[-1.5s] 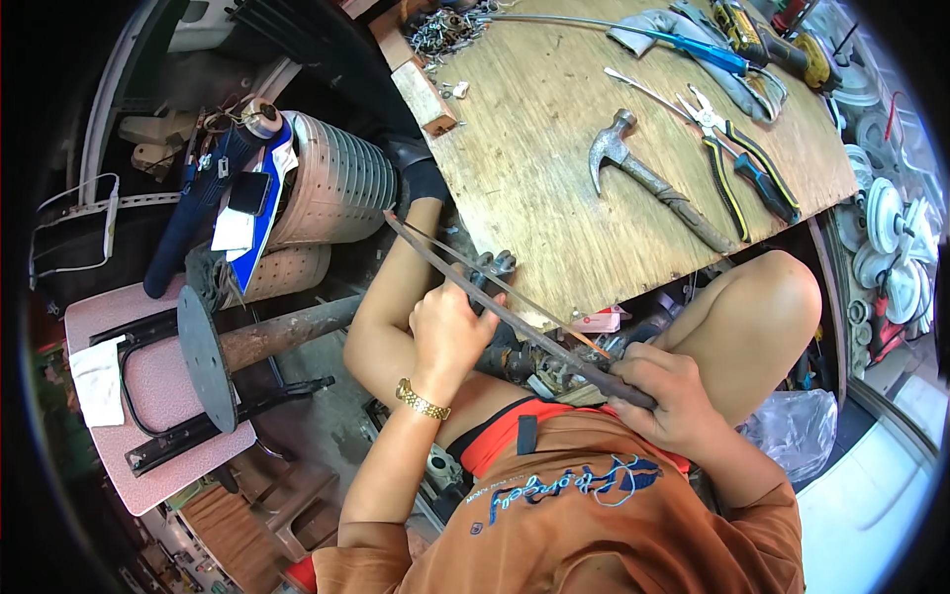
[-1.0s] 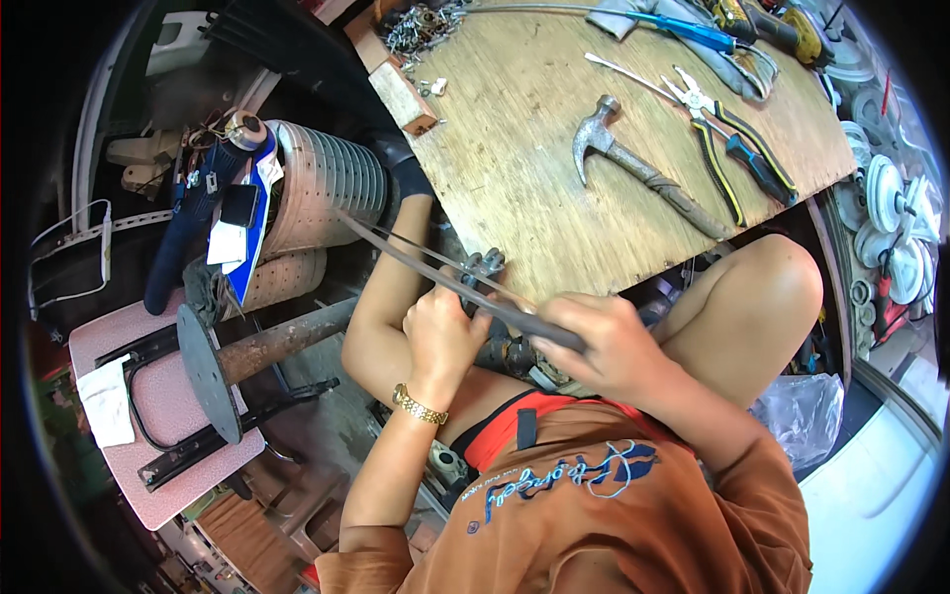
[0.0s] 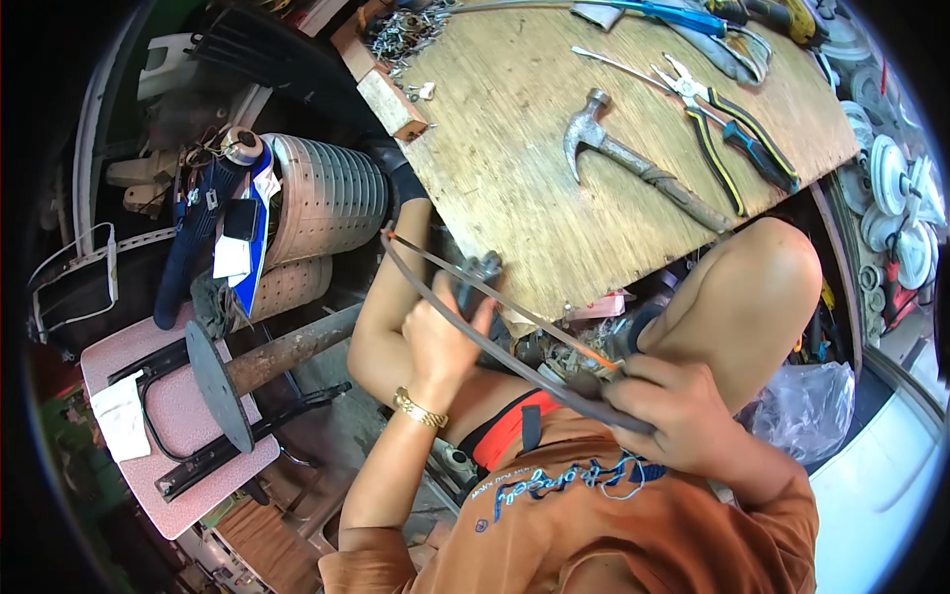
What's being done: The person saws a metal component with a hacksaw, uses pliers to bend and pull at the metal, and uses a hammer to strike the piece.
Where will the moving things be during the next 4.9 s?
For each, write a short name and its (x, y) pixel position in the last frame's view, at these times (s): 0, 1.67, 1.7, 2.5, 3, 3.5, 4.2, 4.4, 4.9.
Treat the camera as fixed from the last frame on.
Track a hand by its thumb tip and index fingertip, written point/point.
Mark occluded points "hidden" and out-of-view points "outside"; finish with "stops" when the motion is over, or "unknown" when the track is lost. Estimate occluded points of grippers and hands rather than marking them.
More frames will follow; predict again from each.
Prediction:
hacksaw: (512, 345) (552, 314) (553, 310) (550, 275) (536, 311) (531, 315) (506, 294) (513, 304) (532, 308)
finned metal heat exchanger coil: (469, 294) (506, 375) (506, 376) (499, 370) (494, 387) (494, 385) (499, 384) (491, 395) (484, 384)
left hand: (489, 301)/(452, 287) (526, 305)/(480, 278) (518, 305)/(470, 274) (529, 329)/(518, 303) (534, 331)/(536, 315) (533, 335)/(535, 312) (532, 325)/(534, 300) (523, 319)/(520, 292) (528, 334)/(532, 322)
right hand: (601, 424)/(608, 401) (638, 383)/(638, 354) (639, 378)/(639, 350) (649, 333)/(652, 312) (634, 383)/(632, 355) (622, 376)/(620, 349) (594, 347)/(591, 322) (602, 365)/(598, 332) (624, 369)/(620, 337)

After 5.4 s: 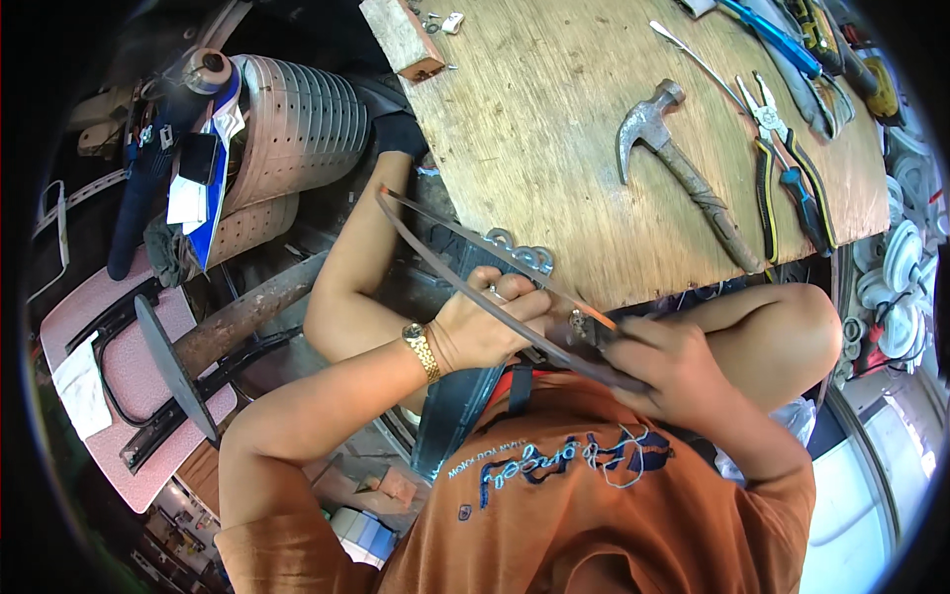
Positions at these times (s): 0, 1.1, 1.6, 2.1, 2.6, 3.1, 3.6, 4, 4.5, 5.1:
hacksaw: (512, 309) (577, 340) (470, 278) (528, 307) (558, 321) (536, 304) (585, 294) (608, 343) (607, 347) (587, 336)
left hand: (527, 336)/(531, 329) (516, 325)/(534, 323) (525, 343)/(540, 336) (532, 339)/(543, 334) (533, 336)/(544, 331) (527, 326)/(542, 321) (520, 326)/(535, 323) stops
right hand: (607, 388)/(613, 364) (653, 420)/(662, 396) (568, 347)/(574, 326) (627, 393)/(642, 370) (664, 420)/(675, 399) (637, 374)/(643, 354) (691, 354)/(693, 330) (692, 422)/(699, 401) (700, 423)/(701, 404) (684, 406)/(684, 381)

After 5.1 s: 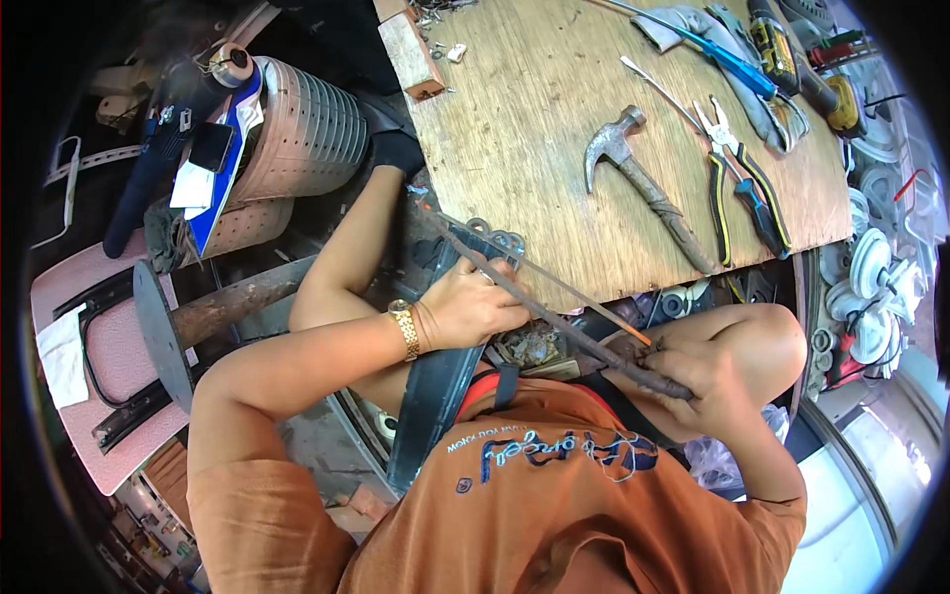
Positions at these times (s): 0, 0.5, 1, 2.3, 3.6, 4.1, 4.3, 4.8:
hacksaw: (555, 312) (584, 289) (559, 205) (492, 263) (504, 188) stops
finned metal heat exchanger coil: (444, 365) (441, 361) (444, 362) (445, 363) (443, 389) (423, 427) (419, 409) (410, 407)
pliers with yellow and black handles: (733, 169) (733, 169) (733, 169) (733, 169) (738, 163) (795, 165) (740, 285) (501, 333)
left hand: (496, 322)/(521, 320) (499, 318)/(512, 316) (497, 322)/(515, 320) (502, 325)/(512, 324) (471, 335)/(455, 315) (439, 391)/(421, 361) (429, 367)/(404, 343) (417, 354)/(382, 334)
right hand: (648, 391)/(647, 365) (653, 356)/(659, 339) (657, 360)/(661, 334) (579, 340)/(578, 317) (724, 197)/(753, 174) (783, 195)/(792, 181) (715, 308)/(717, 273) (563, 338)/(554, 310)

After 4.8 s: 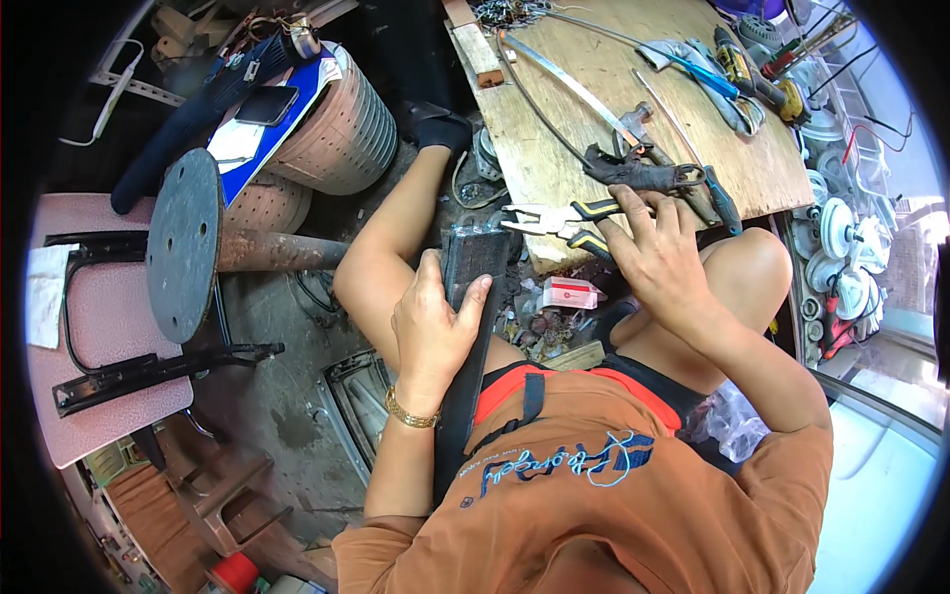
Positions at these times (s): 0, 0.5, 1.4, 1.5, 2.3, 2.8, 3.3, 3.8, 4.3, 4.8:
finned metal heat exchanger coil: (466, 345) (476, 351) (495, 399) (492, 412) (414, 339) (459, 401) (425, 393) (420, 387) (445, 386) (439, 380)
pliers with yellow and black handles: (582, 224) (577, 206) (629, 308) (629, 323) (511, 193) (570, 269) (505, 254) (496, 228) (516, 243) (524, 234)
left hand: (483, 278)/(443, 264) (498, 288)/(458, 269) (522, 387)/(504, 355) (520, 392)/(508, 359) (408, 265)/(396, 240) (466, 391)/(450, 348) (418, 330)/(410, 315) (412, 323)/(408, 302) (447, 324)/(446, 309) (441, 318)/(433, 298)
right hand: (621, 249)/(612, 224) (614, 204)/(605, 184) (683, 297)/(652, 282) (685, 318)/(649, 308) (559, 182)/(534, 164) (644, 225)/(590, 241) (542, 249)/(508, 226) (540, 207)/(506, 195) (555, 218)/(534, 212) (558, 231)/(538, 212)

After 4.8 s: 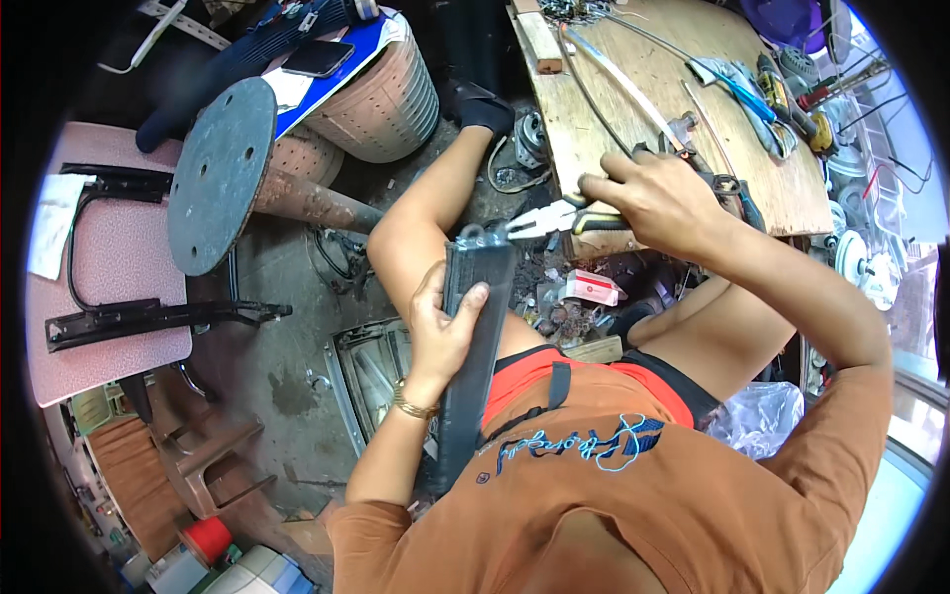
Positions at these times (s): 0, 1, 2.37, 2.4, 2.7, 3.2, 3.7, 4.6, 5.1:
finned metal heat exchanger coil: (472, 350) (466, 357) (505, 366) (505, 365) (504, 362) (479, 367) (493, 349) (494, 336) (479, 349)
pliers with yellow and black handles: (579, 217) (583, 258) (623, 288) (623, 288) (618, 277) (593, 253) (592, 304) (569, 245) (535, 258)
left hand: (485, 287)/(477, 267) (476, 334)/(467, 297) (509, 337)/(491, 307) (511, 338)/(495, 310) (515, 336)/(508, 316) (486, 319)/(493, 305) (502, 322)/(490, 303) (492, 286)/(473, 249) (464, 250)/(470, 247)
right hand: (612, 218)/(596, 197) (634, 231)/(584, 217) (673, 312)/(663, 252) (673, 312)/(662, 256) (667, 285)/(643, 247) (630, 214)/(612, 199) (587, 345)/(586, 309) (591, 289)/(587, 242) (575, 279)/(545, 229)

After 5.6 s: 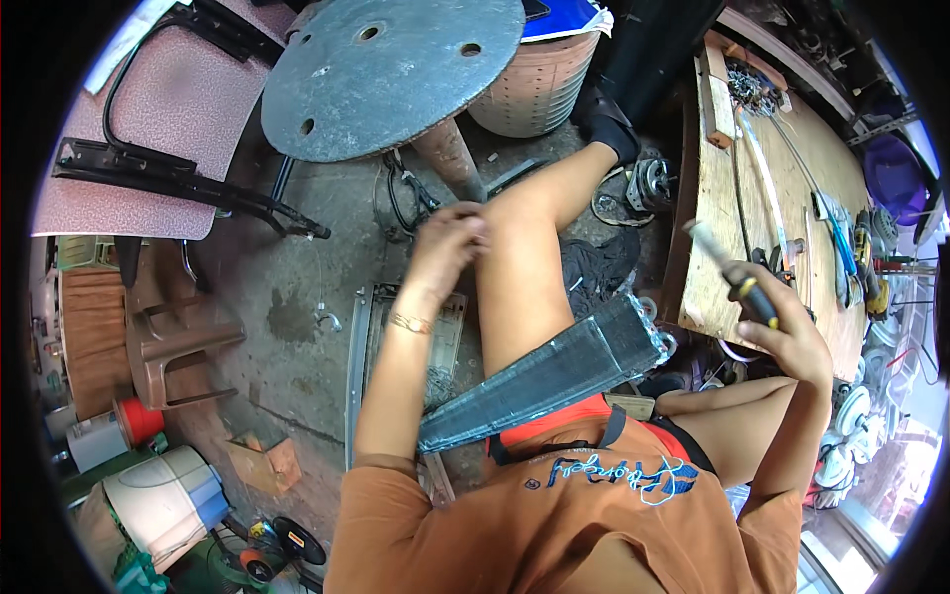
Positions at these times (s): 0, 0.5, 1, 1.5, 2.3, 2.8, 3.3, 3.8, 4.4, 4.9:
pliers with yellow and black handles: (739, 279) (757, 273) (756, 270) (755, 267) (752, 258) (753, 277) (754, 274) stops
black smartphone: (534, 7) (534, 7) (534, 7) (534, 7) (534, 7) (534, 7) (534, 7) (500, 6) (482, 3) (489, 5)
left hand: (472, 220)/(477, 213) (429, 218)/(409, 223) (362, 213)/(353, 204) (359, 211)/(352, 204) (462, 294)/(453, 264) (568, 300)/(574, 269) (573, 93)/(558, 64) outside outside (502, 11)/outside
right hand: (739, 336)/(733, 271) (754, 274)/(752, 259) unknown

